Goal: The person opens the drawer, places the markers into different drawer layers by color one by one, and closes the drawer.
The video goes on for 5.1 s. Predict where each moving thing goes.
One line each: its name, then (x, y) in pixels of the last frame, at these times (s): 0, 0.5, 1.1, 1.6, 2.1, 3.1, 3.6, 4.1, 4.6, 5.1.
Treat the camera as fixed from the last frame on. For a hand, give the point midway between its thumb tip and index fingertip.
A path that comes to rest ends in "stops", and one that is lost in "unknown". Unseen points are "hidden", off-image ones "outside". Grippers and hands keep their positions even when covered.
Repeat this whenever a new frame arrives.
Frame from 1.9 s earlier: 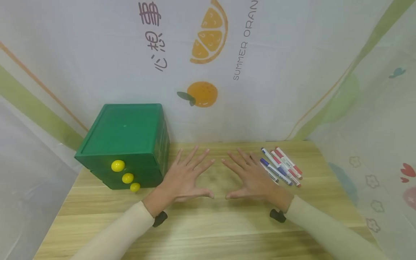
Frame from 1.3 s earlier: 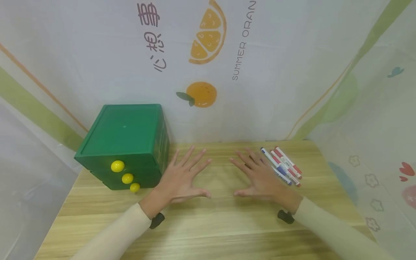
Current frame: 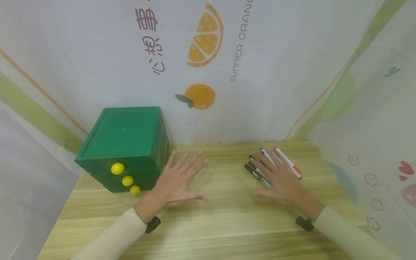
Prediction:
green drawer cabinet: (127, 146) (127, 146) (127, 146) (127, 146) (127, 146) (130, 146) (143, 147) (158, 148) (176, 148) (192, 148)
green drawer with yellow knob: (120, 165) (120, 165) (120, 165) (120, 165) (120, 165) (123, 166) (138, 167) (155, 169) (174, 169) (192, 169)
left hand: (204, 178) (206, 179) (176, 162) (93, 150) (76, 150) (85, 148) (102, 148) (123, 147) (142, 147) (160, 148)
right hand: (248, 176) (245, 176) (213, 166) (185, 167) (163, 166) (159, 166) (172, 167) (188, 169) (205, 170) (220, 170)

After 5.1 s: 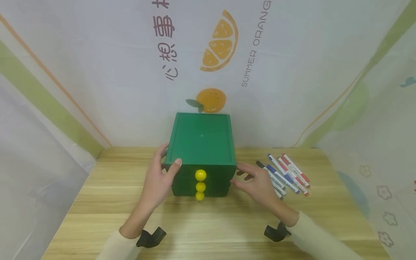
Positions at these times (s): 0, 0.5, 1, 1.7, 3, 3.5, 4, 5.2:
green drawer cabinet: (202, 152) (213, 151) stops
green drawer with yellow knob: (201, 172) (214, 170) (215, 170) (215, 170) (214, 175) (215, 178) (215, 178) (214, 182)
left hand: (171, 151) (183, 150) (179, 149) stops
right hand: (228, 174) (239, 172) (242, 169) (229, 179) (208, 185) (212, 193) (243, 189) (247, 185)

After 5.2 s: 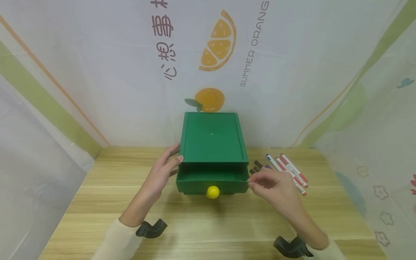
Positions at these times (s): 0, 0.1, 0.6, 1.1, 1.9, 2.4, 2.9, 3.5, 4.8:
green drawer with yellow knob: (213, 181) (212, 183) (213, 186) (212, 191) (213, 196) stops
right hand: (245, 184) (245, 186) (247, 196) (251, 210) (252, 220) (262, 196) (270, 178) (263, 181) (257, 186)

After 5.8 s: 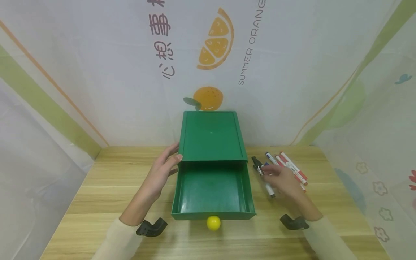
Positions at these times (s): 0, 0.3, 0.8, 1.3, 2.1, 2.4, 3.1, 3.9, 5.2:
black-capped marker: (263, 176) (265, 173) (266, 169) (253, 167) (218, 173) (213, 181) (207, 187) (205, 196) (204, 200)
right hand: (259, 174) (261, 171) (260, 166) (246, 166) (213, 173) (206, 181) (197, 186) (198, 196) (224, 173)

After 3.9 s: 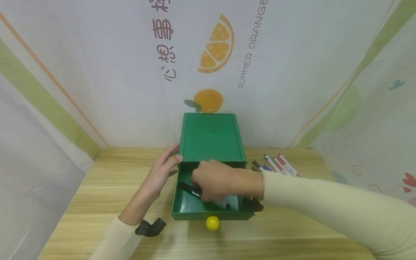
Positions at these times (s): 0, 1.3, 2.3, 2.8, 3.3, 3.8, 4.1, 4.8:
right hand: (197, 196) (224, 174) (261, 169) (263, 174) (263, 178) (260, 181) (260, 183) (258, 179)

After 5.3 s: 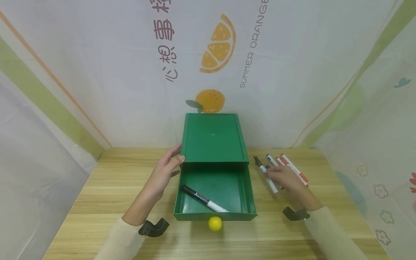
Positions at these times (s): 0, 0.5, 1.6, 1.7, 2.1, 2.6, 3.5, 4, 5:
black-capped marker: (266, 175) (267, 167) (254, 165) (249, 165) (233, 168) (222, 174) (212, 188) (210, 192) (209, 192)
right hand: (263, 176) (263, 169) (251, 167) (247, 168) (231, 172) (220, 178) (210, 189) (208, 193) (208, 194)

